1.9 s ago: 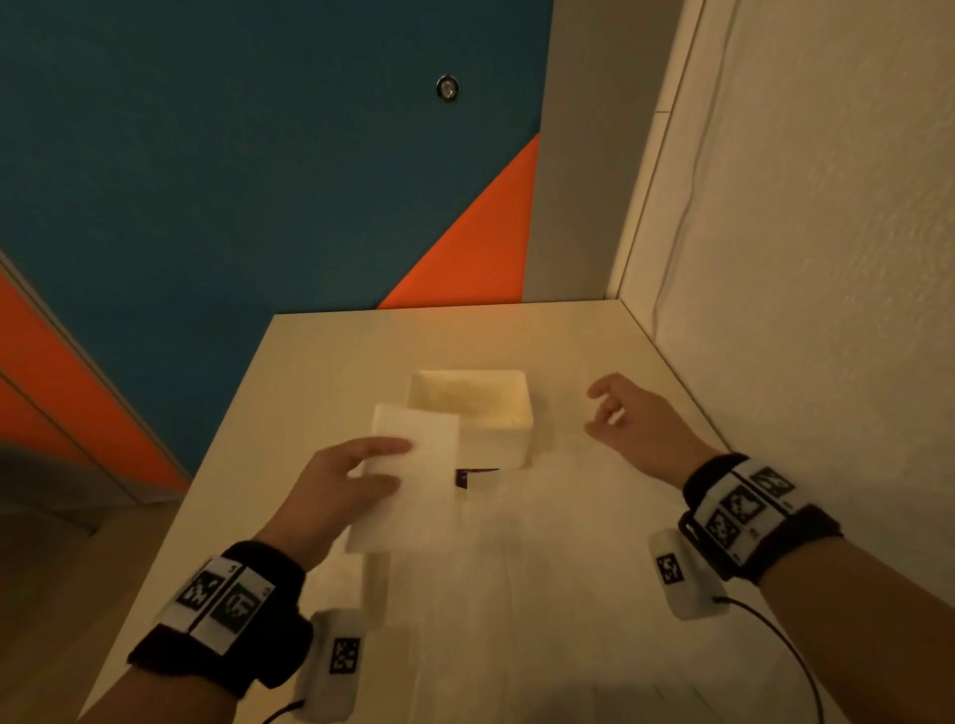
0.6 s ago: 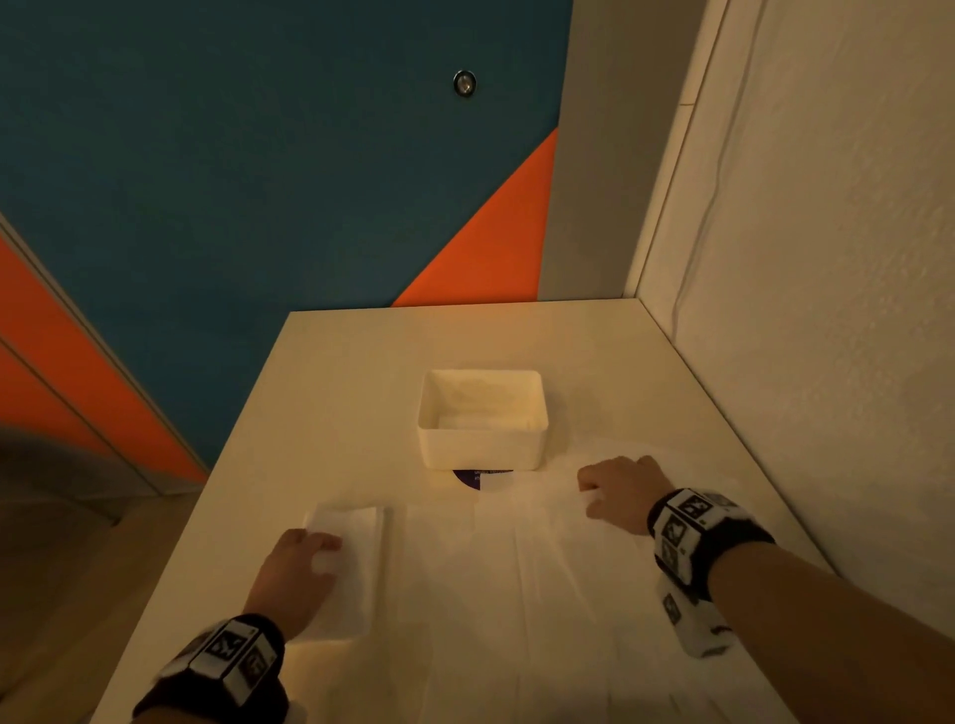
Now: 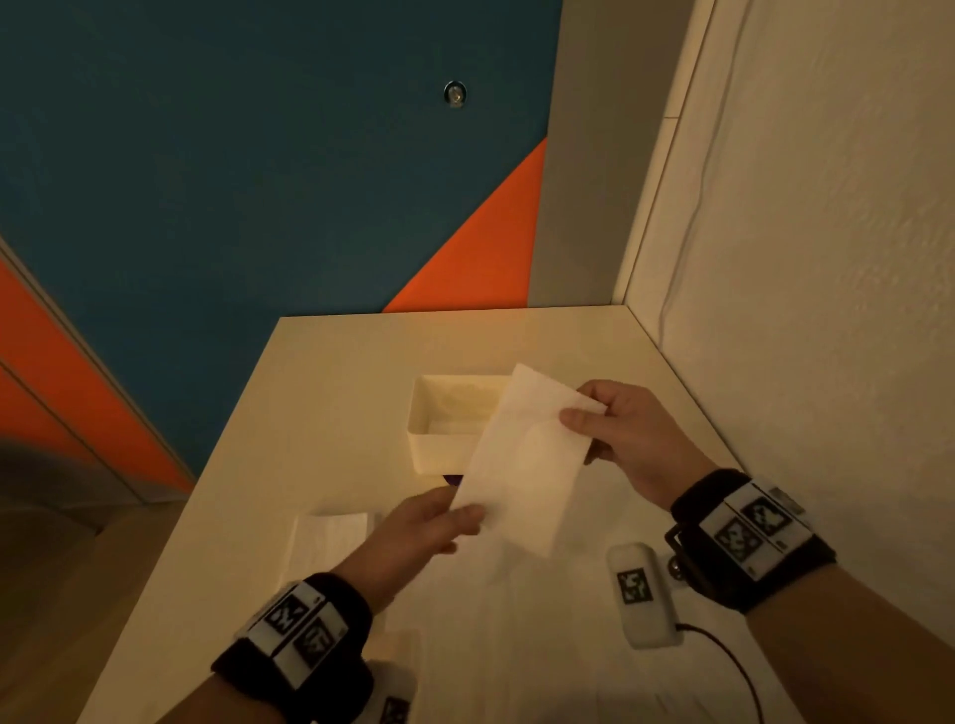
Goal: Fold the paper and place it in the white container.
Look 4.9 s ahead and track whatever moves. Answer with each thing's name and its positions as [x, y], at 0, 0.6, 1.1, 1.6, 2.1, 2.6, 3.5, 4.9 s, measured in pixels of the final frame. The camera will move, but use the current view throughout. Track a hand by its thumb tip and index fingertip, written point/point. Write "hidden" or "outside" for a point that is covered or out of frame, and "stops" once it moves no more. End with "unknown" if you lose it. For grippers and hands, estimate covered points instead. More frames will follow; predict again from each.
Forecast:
white paper sheet: [525, 457] [488, 468] [486, 555] [345, 546] [325, 577] [326, 578] [324, 536] hidden
white paper sheet: hidden hidden hidden hidden hidden [574, 537] [537, 435] [528, 437]
left hand: [490, 508]/[495, 497] [444, 438]/[453, 431] [481, 524]/[496, 497] [321, 530]/[325, 542] [306, 570]/[302, 568] [308, 570]/[303, 567] [482, 414]/[511, 445] [482, 439]/[497, 401]
right hand: [562, 415]/[562, 419] [530, 491]/[518, 456] [495, 495]/[494, 496] [573, 520]/[572, 496] [585, 570]/[586, 471] [580, 484]/[580, 486] [559, 362]/[552, 364] [573, 400]/[581, 333]

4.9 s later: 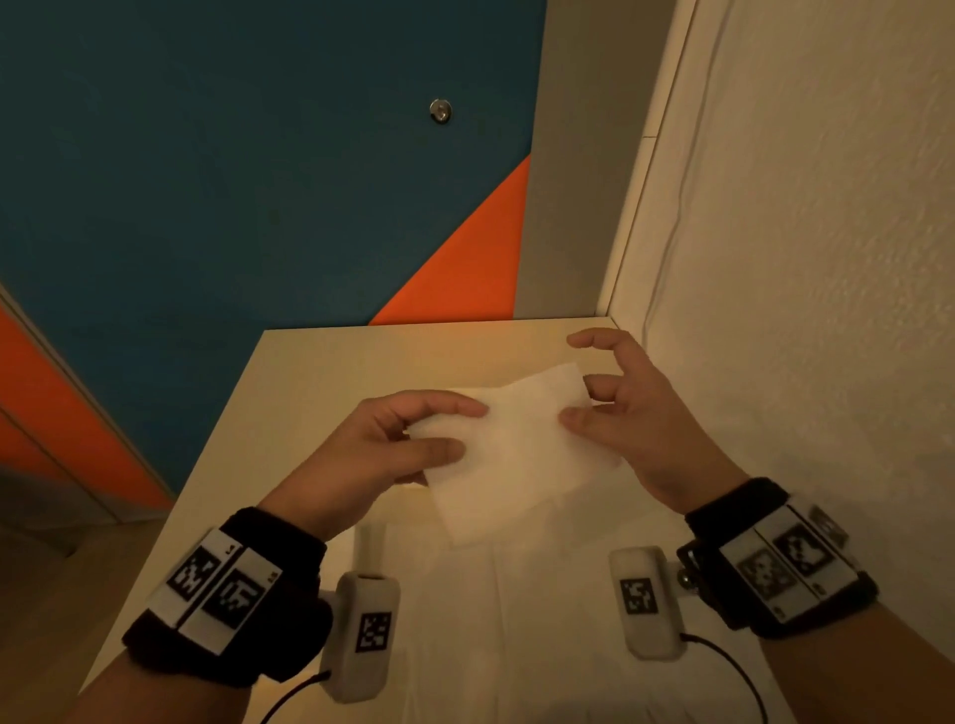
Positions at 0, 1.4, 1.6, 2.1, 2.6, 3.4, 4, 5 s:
white paper sheet: [515, 452] [315, 595] [316, 595] [311, 547] hidden hidden hidden hidden
white paper sheet: hidden [550, 608] [552, 601] [502, 547] [488, 461] [526, 461] [512, 447] [313, 596]
left hand: [470, 454]/[484, 416] [305, 595]/[314, 566] [308, 597]/[315, 573] [479, 550]/[472, 475] [456, 433]/[470, 447] [429, 419]/[471, 422] [454, 420]/[468, 394] [301, 574]/[313, 546]
right hand: [559, 414]/[566, 347] [534, 578]/[536, 530] [534, 549]/[541, 540] [491, 499]/[488, 498] [551, 376]/[557, 357] [582, 419]/[573, 431] [568, 426]/[577, 364] [607, 573]/[567, 512]

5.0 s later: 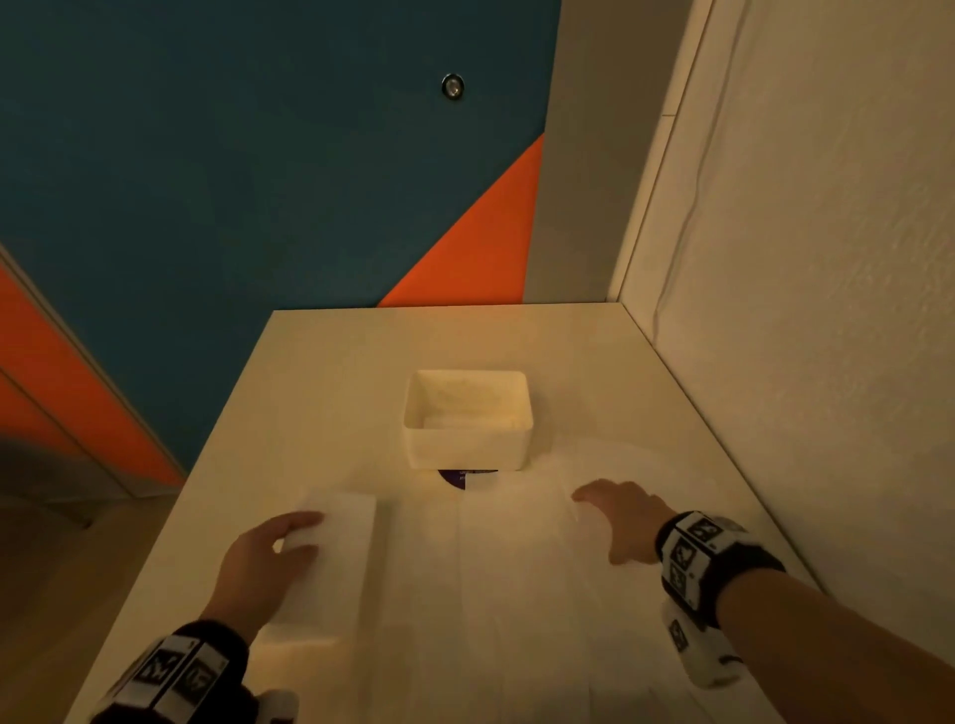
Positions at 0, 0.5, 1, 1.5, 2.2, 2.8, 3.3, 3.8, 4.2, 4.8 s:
white paper sheet: [619, 549] [619, 549] [629, 554] [532, 440] [514, 424] [545, 434] [531, 414] [490, 467] [336, 537] [320, 572]
left hand: [311, 549]/[323, 522] [303, 571]/[313, 541] [326, 564]/[322, 547] [454, 513]/[444, 481] [476, 367]/[493, 379] [450, 389]/[490, 399] [464, 397]/[482, 357] [491, 461]/[514, 435] [334, 525]/[346, 499] [307, 572]/[322, 544]
right hand: [614, 555]/[574, 495] [611, 552]/[581, 507] [587, 498]/[593, 497] [562, 407]/[570, 406] [569, 410]/[554, 374] [599, 410]/[600, 423] [585, 403]/[606, 333] [524, 418]/[503, 359] [611, 488]/[599, 465] [587, 600]/[568, 527]

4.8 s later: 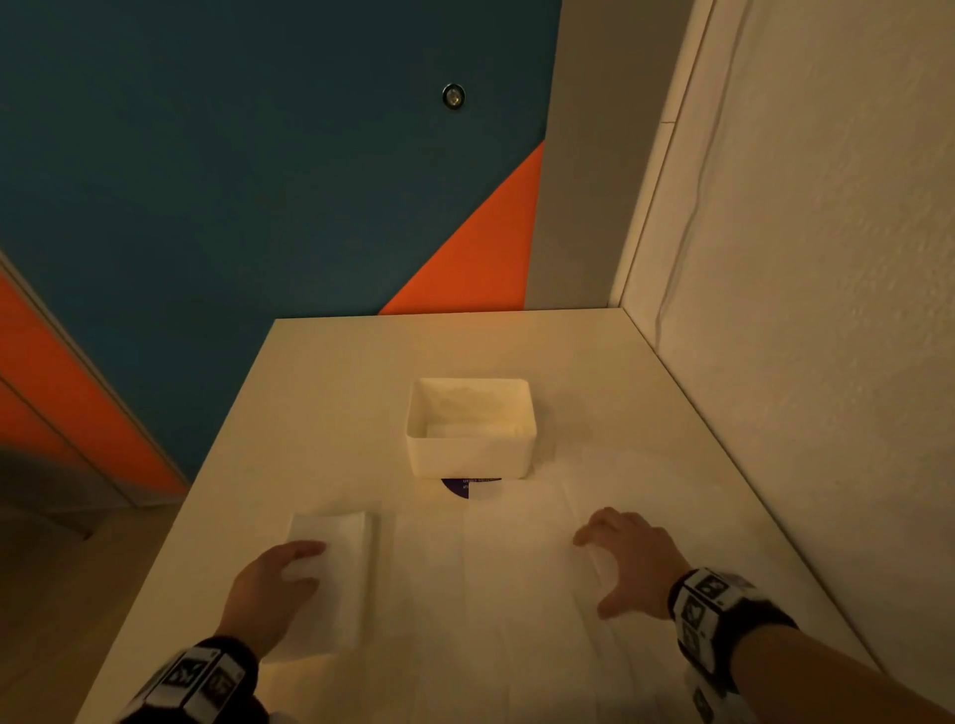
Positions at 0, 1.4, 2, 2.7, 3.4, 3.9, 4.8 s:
white paper sheet: [324, 584] [325, 534] hidden hidden hidden hidden hidden
white paper sheet: [627, 575] [525, 426] [510, 435] [531, 468] [492, 510] [326, 580] [322, 582]
left hand: [311, 583]/[325, 554] [510, 426]/[529, 426] [474, 418]/[499, 416] [481, 446]/[490, 425] [479, 495]/[502, 460] [314, 561]/[323, 535] [304, 582]/[313, 551]
right hand: [593, 609]/[572, 535] [507, 435]/[478, 439] [557, 432]/[539, 413] [613, 394]/[576, 428] [520, 443]/[513, 388] [585, 558]/[577, 501] [587, 577]/[579, 509]

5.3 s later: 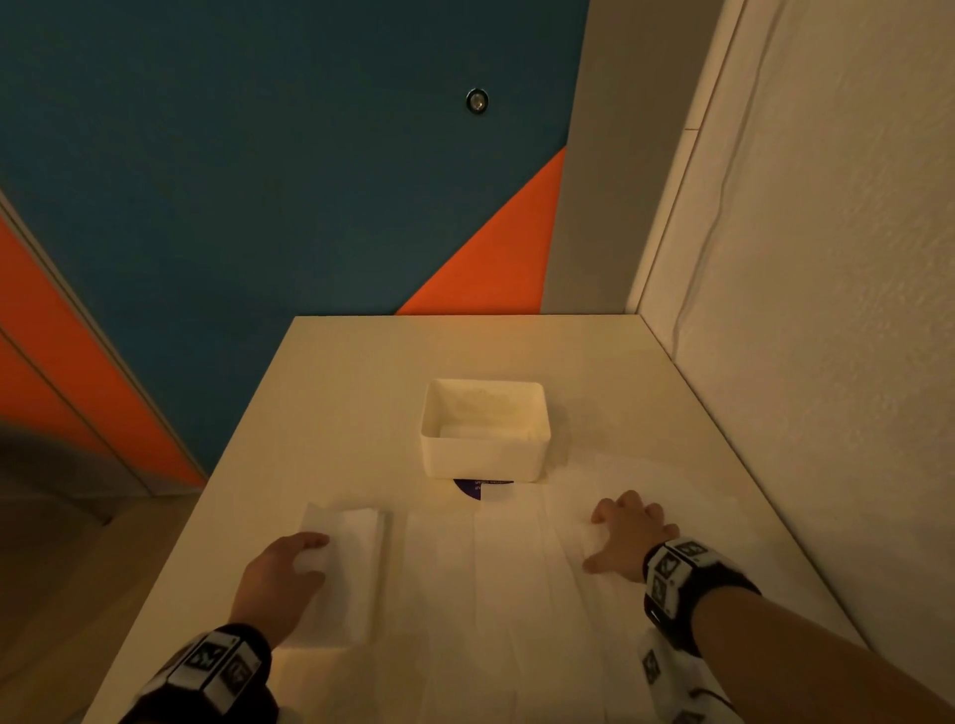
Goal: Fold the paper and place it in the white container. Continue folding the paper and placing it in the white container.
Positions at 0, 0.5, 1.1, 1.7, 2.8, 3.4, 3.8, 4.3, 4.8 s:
white paper sheet: [337, 578] [340, 546] [340, 546] hidden hidden hidden hidden hidden hidden
white paper sheet: [607, 558] [603, 539] [537, 467] [537, 442] [543, 491] [398, 510] [335, 576] stops
white paper sheet: hidden hidden hidden hidden hidden hidden [523, 573] [521, 574] [509, 545]
left hand: [316, 577]/[328, 546] [322, 571]/[329, 537] [500, 441]/[519, 451] [498, 402]/[511, 384] [518, 454]/[542, 427] [395, 490]/[406, 461] [327, 561]/[331, 528] [319, 565]/[325, 527] [370, 549]/[370, 506]
right hand: [581, 565]/[594, 522] [587, 471]/[596, 476] [580, 376]/[578, 387] [603, 426]/[588, 390] [585, 438]/[572, 375] [536, 511]/[539, 500] [528, 567]/[552, 551] [523, 566]/[543, 562] [540, 519]/[545, 519]

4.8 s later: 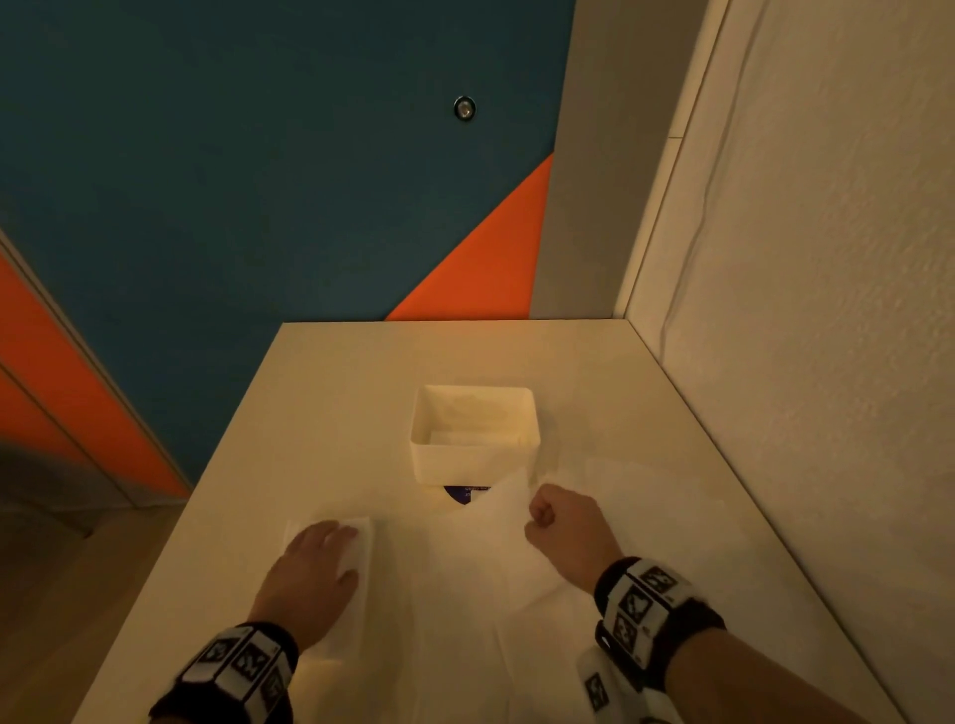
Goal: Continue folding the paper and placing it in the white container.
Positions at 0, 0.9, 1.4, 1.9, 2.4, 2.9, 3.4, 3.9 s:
white paper sheet: [500, 552] [523, 486] [543, 460] [554, 468] [544, 474] [464, 494] [325, 583] [324, 584]
left hand: [359, 558]/[359, 515] [472, 429]/[491, 427] [487, 434]/[503, 419] [483, 438]/[504, 424] [491, 454]/[510, 425] [457, 490]/[478, 454] [321, 581]/[331, 552] [317, 586]/[325, 552]
right hand: [530, 525]/[535, 525] [560, 427]/[571, 393] [595, 441]/[579, 415] [617, 435]/[615, 446] [591, 448]/[603, 363] [568, 438]/[565, 396] [599, 556]/[610, 544] [534, 582]/[557, 578]

